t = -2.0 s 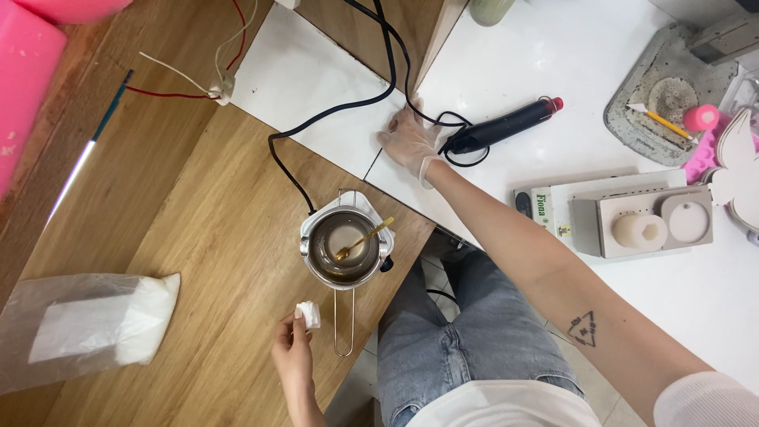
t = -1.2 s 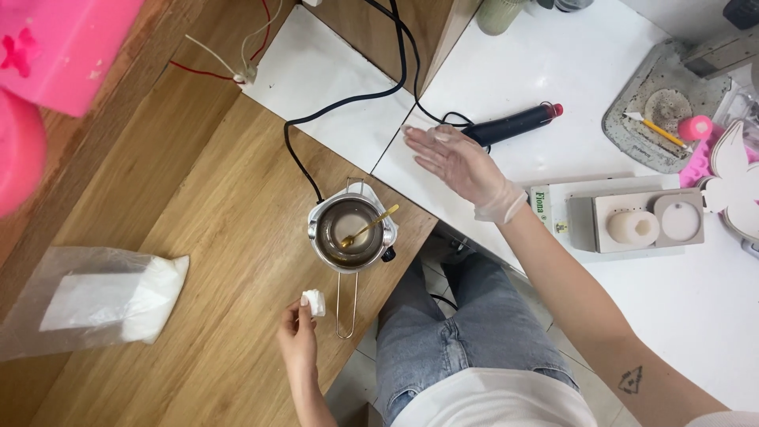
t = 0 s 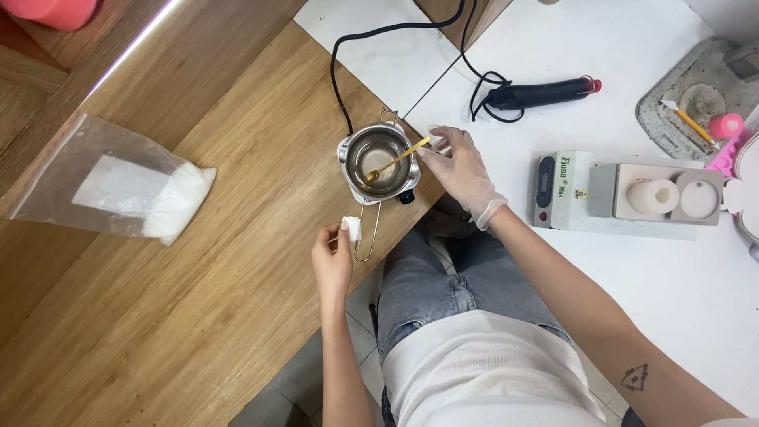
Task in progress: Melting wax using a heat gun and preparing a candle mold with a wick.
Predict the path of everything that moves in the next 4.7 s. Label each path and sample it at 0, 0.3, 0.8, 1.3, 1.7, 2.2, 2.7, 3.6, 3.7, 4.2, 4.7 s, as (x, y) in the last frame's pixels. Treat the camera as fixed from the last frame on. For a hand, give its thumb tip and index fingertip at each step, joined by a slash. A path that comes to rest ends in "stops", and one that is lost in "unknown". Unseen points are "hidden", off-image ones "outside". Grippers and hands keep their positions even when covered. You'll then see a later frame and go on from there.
steel melting pot with wire handle: (378, 161) (378, 161) (373, 165) (418, 167) (494, 148) (602, 136) (615, 142) (650, 145) stops
gold spoon: (398, 158) (395, 158) (380, 163) (414, 169) (496, 144) (587, 138) (609, 136) (637, 140) stops
folded white tissue: (351, 228) (363, 230) (361, 232) (390, 233) (450, 216) (536, 195) (554, 189) (587, 181) (587, 183) stops
left hand: (343, 225)/(345, 226) (357, 226)/(358, 226) (354, 227)/(357, 229) (384, 228)/(387, 230) (447, 209)/(451, 209) (535, 187)/(539, 190) (557, 182)/(553, 183) (587, 177)/(584, 171) (584, 181)/(585, 169) stops
right hand: (420, 151)/(435, 134) (414, 152)/(422, 140) (404, 141)/(401, 141) (448, 150)/(438, 149) (572, 132)/(560, 129) (692, 139)/(680, 131) (719, 155)/(715, 141) (753, 167)/(754, 153) (751, 169)/(751, 156) (751, 171)/(751, 159) (754, 175)/(757, 163)

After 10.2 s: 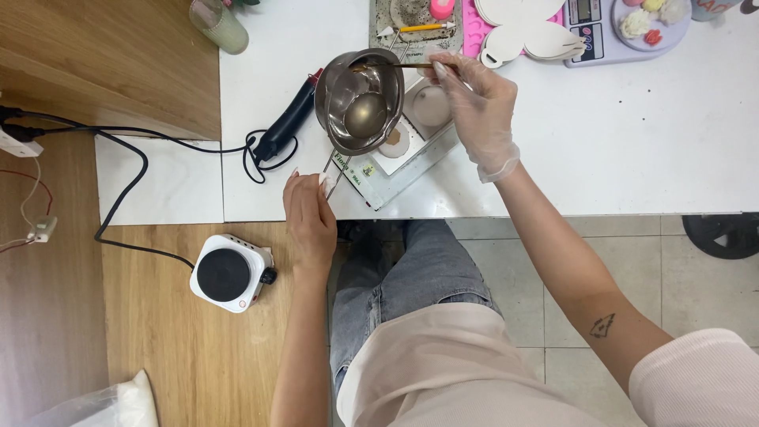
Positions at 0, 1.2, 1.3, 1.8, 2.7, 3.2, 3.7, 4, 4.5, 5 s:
steel melting pot with wire handle: (359, 101) (332, 105) (318, 111) (236, 226) (195, 301) (200, 298) (211, 286) stops
gold spoon: (401, 65) (391, 82) (381, 88) (300, 179) (209, 278) (213, 278) (226, 272) stops
folded white tissue: (326, 184) (314, 189) (306, 195) (276, 274) (265, 319) (269, 320) (270, 312) (258, 329) (284, 277) (395, 187)
left hand: (318, 185)/(317, 176) (306, 186)/(313, 181) (298, 193)/(308, 186) (265, 279)/(278, 268) (260, 326)/(265, 314) (260, 326)/(270, 314) (260, 323)/(269, 312) (251, 341)/(258, 327) (273, 288)/(273, 270) (381, 181)/(380, 162)
right hand: (440, 71)/(434, 53) (443, 73)/(433, 69) (438, 77)/(426, 75) (337, 161)/(332, 160) (212, 264)/(213, 261) (200, 253)/(208, 250) (231, 255)/(231, 236) (338, 210)/(328, 179) (416, 164)/(427, 102) (407, 173)/(406, 129)

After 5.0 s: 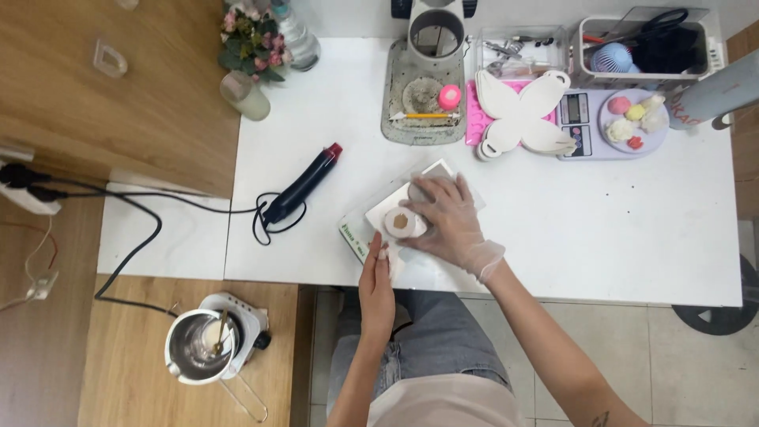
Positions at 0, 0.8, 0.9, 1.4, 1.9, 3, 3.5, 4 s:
folded white tissue: (393, 261) (412, 269) (412, 269) (410, 254) (370, 264) (353, 263) (357, 255) (382, 241)
white cylindrical candle mold: (402, 223) (406, 222) (407, 222) (437, 175) (477, 92) (448, 74) (463, 62) (463, 62)
left hand: (379, 255)/(380, 235) (399, 257)/(396, 237) (399, 257)/(397, 238) (396, 243)/(406, 235) (355, 254)/(352, 234) (338, 258)/(340, 244) (344, 247)/(344, 234) (369, 231)/(370, 220)
right hand: (404, 249)/(405, 209) (405, 243)/(409, 209) (405, 243)/(410, 208) (431, 203)/(442, 163) (469, 115)/(484, 85) (451, 84)/(462, 72) (474, 94)/(491, 75) (428, 224)/(467, 167)

